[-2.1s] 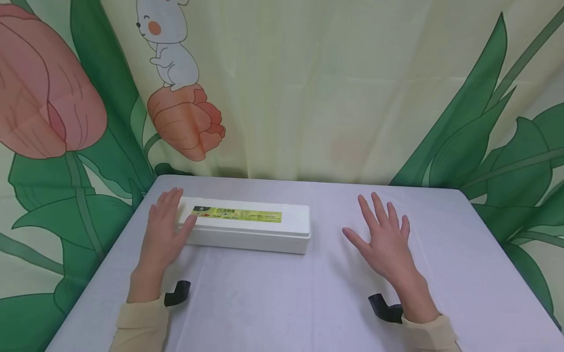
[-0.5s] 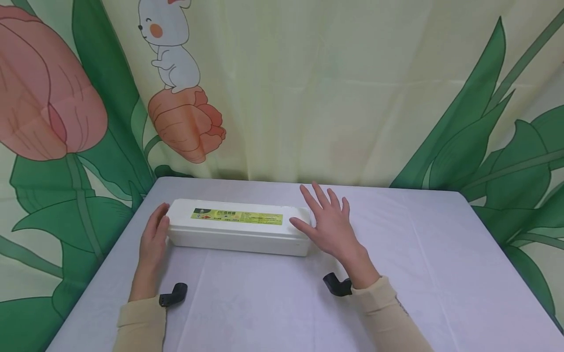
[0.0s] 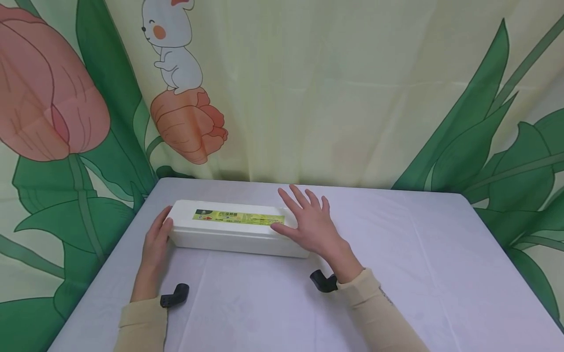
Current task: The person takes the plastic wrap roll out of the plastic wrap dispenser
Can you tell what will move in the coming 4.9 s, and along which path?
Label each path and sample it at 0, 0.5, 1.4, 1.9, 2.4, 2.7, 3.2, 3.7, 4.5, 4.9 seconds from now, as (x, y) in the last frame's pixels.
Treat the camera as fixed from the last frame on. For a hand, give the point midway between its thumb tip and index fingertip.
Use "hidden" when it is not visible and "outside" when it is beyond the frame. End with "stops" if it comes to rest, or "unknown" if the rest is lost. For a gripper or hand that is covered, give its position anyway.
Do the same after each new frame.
white dispenser lid with green label: (241, 218) (241, 218) (241, 216) (253, 211) (269, 205) (285, 205) (310, 207) (334, 211) (363, 215) (368, 218)
left hand: (169, 211) (172, 213) (180, 216) (183, 217) (186, 216) (189, 216) stops
right hand: (280, 209) (270, 218) (274, 222) (287, 219) (306, 215) (320, 219) (347, 223) (367, 229) (396, 237) (400, 240)

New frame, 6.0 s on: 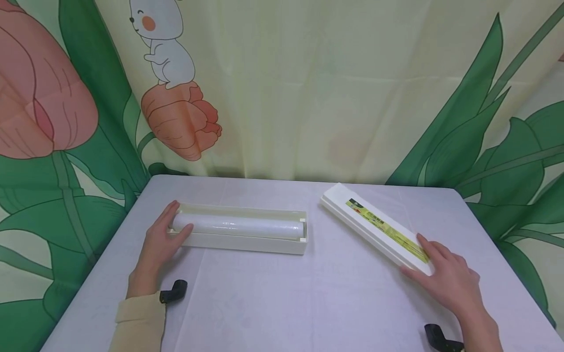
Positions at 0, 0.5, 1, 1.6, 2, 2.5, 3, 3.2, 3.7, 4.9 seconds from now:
white dispenser lid with green label: (383, 230) (389, 236) (391, 238) (390, 246) stops
right hand: (414, 251) (421, 256) (419, 260) (413, 282) (406, 277) (394, 251) (374, 236) (366, 231) (341, 220) (299, 212)

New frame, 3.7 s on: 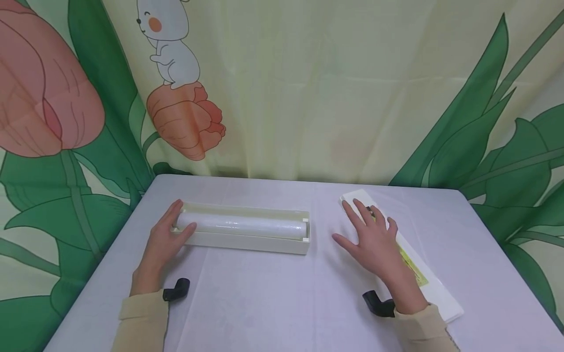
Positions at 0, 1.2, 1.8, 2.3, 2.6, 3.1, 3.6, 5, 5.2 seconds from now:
plastic wrap roll: (241, 226) (241, 226) (241, 226) (241, 226) (241, 226) (240, 225) (241, 223) (247, 211) (255, 206)
right hand: (344, 220) (303, 212) (287, 219) (280, 224) (277, 227) (272, 228) (271, 223) (282, 220) (289, 218)

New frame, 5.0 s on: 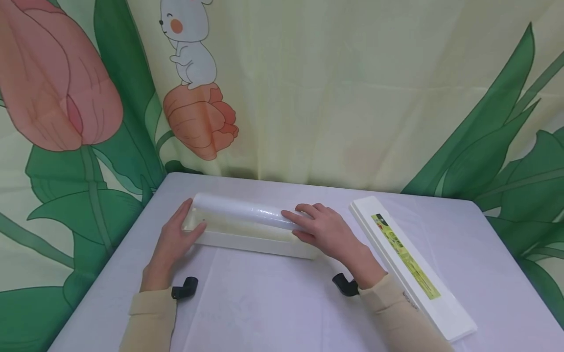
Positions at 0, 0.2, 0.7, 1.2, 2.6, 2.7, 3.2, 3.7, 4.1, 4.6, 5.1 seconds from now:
plastic wrap roll: (258, 213) (266, 209) (284, 207) (299, 207) (359, 234) (360, 236) (367, 243) (365, 250) (359, 255) stops
right hand: (293, 224) (300, 222) (315, 223) (331, 225) (383, 254) (385, 256) (392, 265) (386, 276) (380, 284) (379, 285) (392, 257)

